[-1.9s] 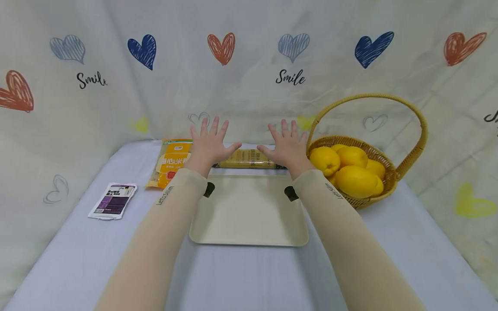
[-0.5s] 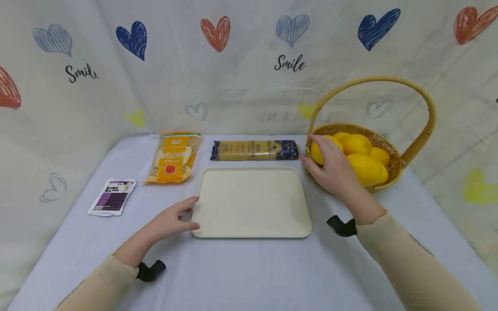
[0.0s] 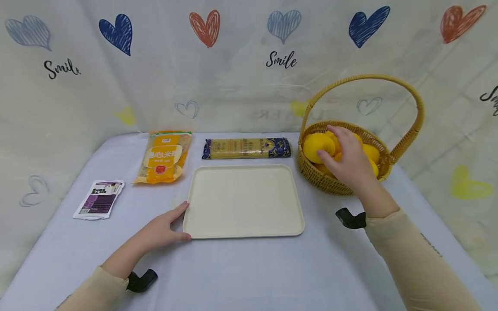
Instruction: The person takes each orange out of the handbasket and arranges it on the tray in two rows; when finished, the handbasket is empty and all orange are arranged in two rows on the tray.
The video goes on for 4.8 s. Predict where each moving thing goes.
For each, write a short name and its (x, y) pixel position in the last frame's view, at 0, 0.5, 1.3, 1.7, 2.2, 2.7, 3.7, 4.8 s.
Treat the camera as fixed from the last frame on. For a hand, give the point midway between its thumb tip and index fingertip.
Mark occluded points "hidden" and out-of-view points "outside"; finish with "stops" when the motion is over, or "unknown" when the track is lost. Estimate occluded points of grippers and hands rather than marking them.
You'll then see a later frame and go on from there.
yellow orange: (318, 147) (317, 147) (316, 147) (313, 145) (307, 141) (289, 145) (227, 161) (203, 170)
right hand: (329, 138) (323, 145) (319, 149) (320, 146) (315, 141) (298, 144) (233, 157) (206, 165)

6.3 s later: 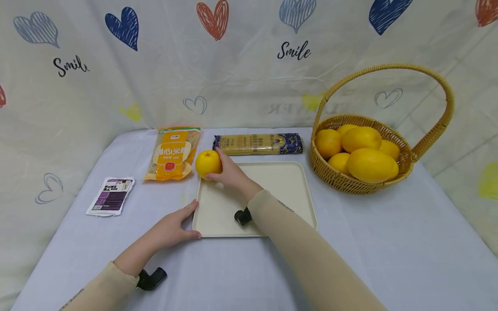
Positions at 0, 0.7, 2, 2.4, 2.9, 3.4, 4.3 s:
yellow orange: (370, 165) (370, 165) (370, 165) (370, 165) (367, 164) (366, 163) (338, 164)
right hand: (216, 161) (217, 158) (346, 142) (370, 150) (370, 160) (369, 164) (343, 163)

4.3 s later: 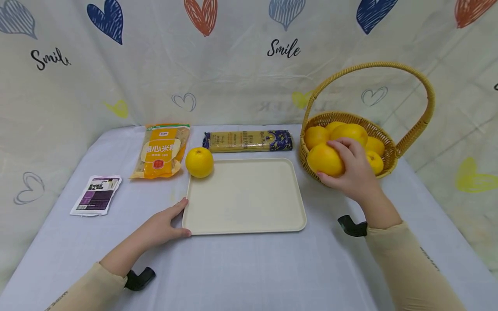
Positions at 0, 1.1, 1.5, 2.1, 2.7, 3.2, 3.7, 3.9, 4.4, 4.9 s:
yellow orange: (326, 161) (310, 165) (298, 168) (290, 167) (285, 166) (282, 165) (273, 165) (269, 164) (251, 162) (230, 157)
right hand: (331, 160) (317, 164) (303, 166) (298, 164) (296, 163) (290, 166) (283, 164) (277, 165) (257, 161) (237, 157)

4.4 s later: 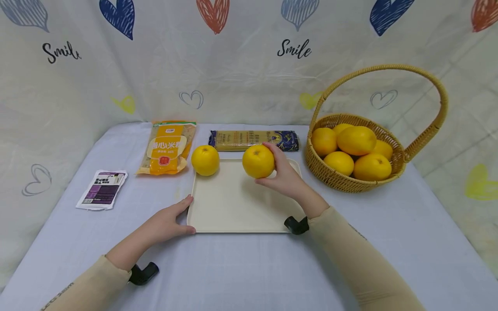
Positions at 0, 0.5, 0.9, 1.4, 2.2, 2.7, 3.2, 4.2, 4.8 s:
yellow orange: (258, 162) (237, 157) (233, 157) stops
right hand: (264, 161) (244, 156) (240, 156) (239, 158) (240, 154) (306, 138) (363, 135) stops

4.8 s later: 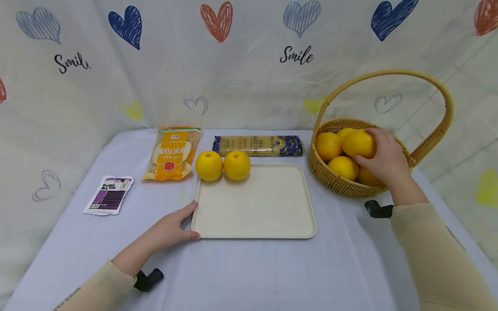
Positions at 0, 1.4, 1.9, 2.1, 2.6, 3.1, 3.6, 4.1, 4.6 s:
yellow orange: (360, 144) (349, 146) (345, 145) (339, 146) (316, 147) (289, 152) (268, 161) (264, 164) (264, 165)
right hand: (368, 141) (359, 142) (351, 142) (346, 141) (323, 145) (296, 149) (275, 159) stops

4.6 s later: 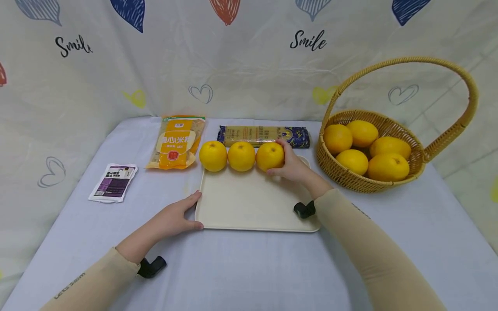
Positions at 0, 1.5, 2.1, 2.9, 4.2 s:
right hand: (278, 155) (293, 148) (378, 146) (390, 157) (398, 148)

